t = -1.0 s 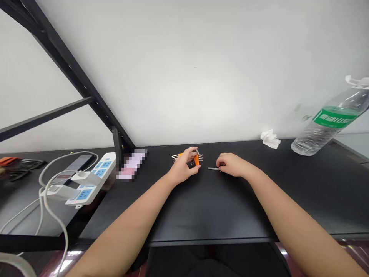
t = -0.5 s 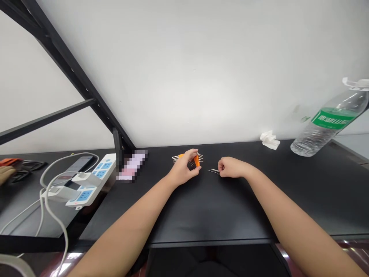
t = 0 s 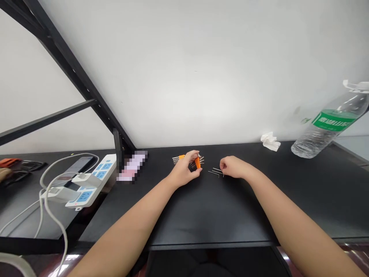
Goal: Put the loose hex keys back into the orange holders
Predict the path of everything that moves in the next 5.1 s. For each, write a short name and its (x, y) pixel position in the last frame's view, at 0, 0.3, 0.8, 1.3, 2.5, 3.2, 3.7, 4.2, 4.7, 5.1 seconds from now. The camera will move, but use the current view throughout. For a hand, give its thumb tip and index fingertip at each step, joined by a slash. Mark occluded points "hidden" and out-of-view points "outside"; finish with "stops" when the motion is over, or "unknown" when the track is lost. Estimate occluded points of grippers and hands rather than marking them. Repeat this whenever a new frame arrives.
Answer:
small silver hex key: (217, 169) (212, 165) (207, 165) (206, 164) hidden hidden hidden hidden hidden hidden
small silver hex key: (217, 172) (217, 172) (217, 172) (217, 172) (217, 172) (207, 163) (202, 163) (202, 163) (201, 164) (200, 166)
right hand: (227, 172)/(224, 173) (221, 172)/(221, 171) (215, 168)/(213, 171) (209, 163)/(211, 166) (213, 164)/(213, 166) (215, 170)/(214, 170) (213, 166)/(211, 169) (207, 162)/(210, 161) (207, 164)/(206, 167) (204, 166)/(205, 169)

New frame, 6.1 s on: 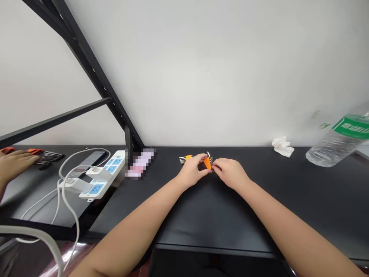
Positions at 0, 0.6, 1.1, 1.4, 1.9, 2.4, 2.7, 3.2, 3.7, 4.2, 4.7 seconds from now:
orange hex key holder: (207, 163) (204, 162) (204, 163) (204, 164) (204, 164) (205, 166) (206, 166) (205, 165) (208, 168) (216, 161) (223, 163)
orange hex key holder: (189, 157) (189, 157) (189, 157) (189, 157) (189, 157) (189, 157) (189, 157) (189, 157) (189, 157) (189, 160) (196, 160)
bunch of silver hex keys: (182, 159) (182, 159) (182, 159) (182, 159) (182, 159) (182, 159) (182, 159) (182, 159) (182, 159) (190, 158) (198, 157)
left hand: (211, 172)/(209, 157) (209, 169)/(204, 158) (209, 170)/(206, 159) (209, 171)/(206, 159) (209, 171)/(206, 160) (208, 174)/(209, 161) (211, 174)/(210, 157) (212, 172)/(209, 159) (210, 166)/(213, 160) (190, 165)/(194, 156) (200, 165)/(201, 154)
right hand: (215, 165)/(215, 169) (223, 175)/(224, 176) (219, 172)/(218, 175) (221, 171)/(219, 175) (220, 170)/(217, 174) (218, 170)/(212, 174) (213, 169)/(211, 174) (214, 172)/(206, 163) (211, 166)/(206, 168) (221, 162)/(216, 159) (229, 160)/(226, 158)

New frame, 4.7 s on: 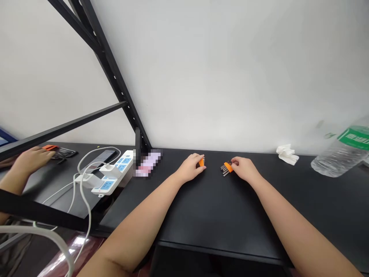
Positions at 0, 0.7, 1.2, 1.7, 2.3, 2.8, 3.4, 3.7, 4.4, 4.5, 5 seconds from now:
orange hex key holder: (228, 167) (239, 168) stops
orange hex key holder: (201, 162) (211, 168) (212, 168) (210, 169) (208, 168) (209, 169) (210, 169) (215, 170) (206, 167) (202, 163) (196, 157)
bunch of silver hex keys: (204, 159) (215, 170) (218, 166) (216, 169) (215, 167) (216, 167) (216, 165) (222, 166) (226, 168) (226, 169) (221, 176)
left hand: (205, 168)/(206, 157) (214, 177)/(214, 162) (216, 177)/(216, 164) (213, 177)/(215, 165) (211, 176)/(211, 167) (215, 176)/(211, 169) (214, 175)/(213, 169) (220, 176)/(220, 171) (213, 172)/(209, 170) (210, 166)/(206, 164) (204, 159)/(200, 159)
right hand: (234, 164)/(231, 163) (212, 166)/(215, 173) (213, 168)/(218, 177) (215, 167)/(215, 170) (216, 163)/(220, 170) (219, 162)/(223, 167) (221, 156)/(221, 166) (228, 153)/(226, 169) (231, 151)/(235, 166) (218, 163)/(230, 175) (201, 184)/(213, 187)

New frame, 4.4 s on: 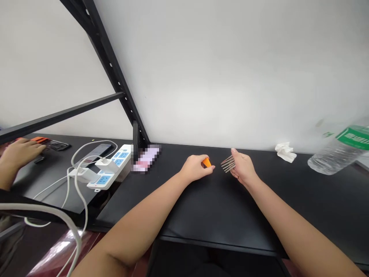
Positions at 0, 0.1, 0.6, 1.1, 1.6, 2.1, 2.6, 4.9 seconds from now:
orange hex key holder: (206, 162) (203, 158) (197, 152) stops
bunch of silver hex keys: (228, 164) (227, 165) (222, 172) (217, 177) (214, 181) (214, 179) (214, 178) (219, 180)
left hand: (213, 167)/(209, 165) (210, 162)/(206, 160) (204, 154)/(200, 155) (204, 154)/(199, 155) (205, 155)/(201, 155) (205, 156)/(202, 154) (206, 156)/(201, 155) (209, 156)/(204, 154)
right hand: (232, 147)/(236, 162) (219, 159)/(230, 171) (201, 179)/(213, 182) (223, 169)/(228, 173) (219, 180)/(213, 182) (222, 179)/(219, 183) (224, 182)/(223, 183) unknown

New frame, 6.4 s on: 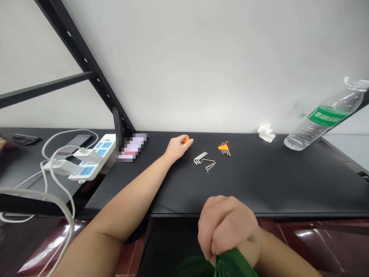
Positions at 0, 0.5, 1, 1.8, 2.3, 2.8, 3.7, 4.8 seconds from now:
orange hex key holder: (186, 139) (186, 141) (185, 138) (193, 144) (194, 147) (188, 141) (191, 144) (191, 144)
left hand: (193, 140)/(191, 142) (193, 144)/(190, 139) (190, 143)/(189, 135) (197, 151)/(196, 140) (197, 153)/(198, 139) (194, 146)/(187, 129) (196, 151)/(193, 132) (196, 151)/(194, 132)
right hand: (219, 269)/(219, 258) (202, 158)/(201, 161) (201, 153)/(198, 155) (198, 139)/(200, 139) (196, 143)/(197, 148) (202, 157)/(201, 160) (199, 136)/(202, 138) (201, 150)/(199, 150)

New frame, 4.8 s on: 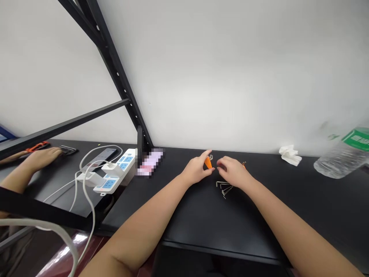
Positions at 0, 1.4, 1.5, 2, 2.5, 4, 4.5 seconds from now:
left hand: (213, 170)/(212, 150) (215, 169)/(214, 154) (214, 169)/(214, 153) (214, 168)/(213, 153) (210, 165)/(209, 158) (214, 168)/(211, 164) (210, 163)/(205, 161)
right hand: (219, 170)/(216, 169) (218, 157)/(217, 156) (216, 160)/(213, 158) (214, 163)/(213, 156) (225, 174)/(221, 175) (218, 158)/(216, 155) (214, 171)/(211, 162)

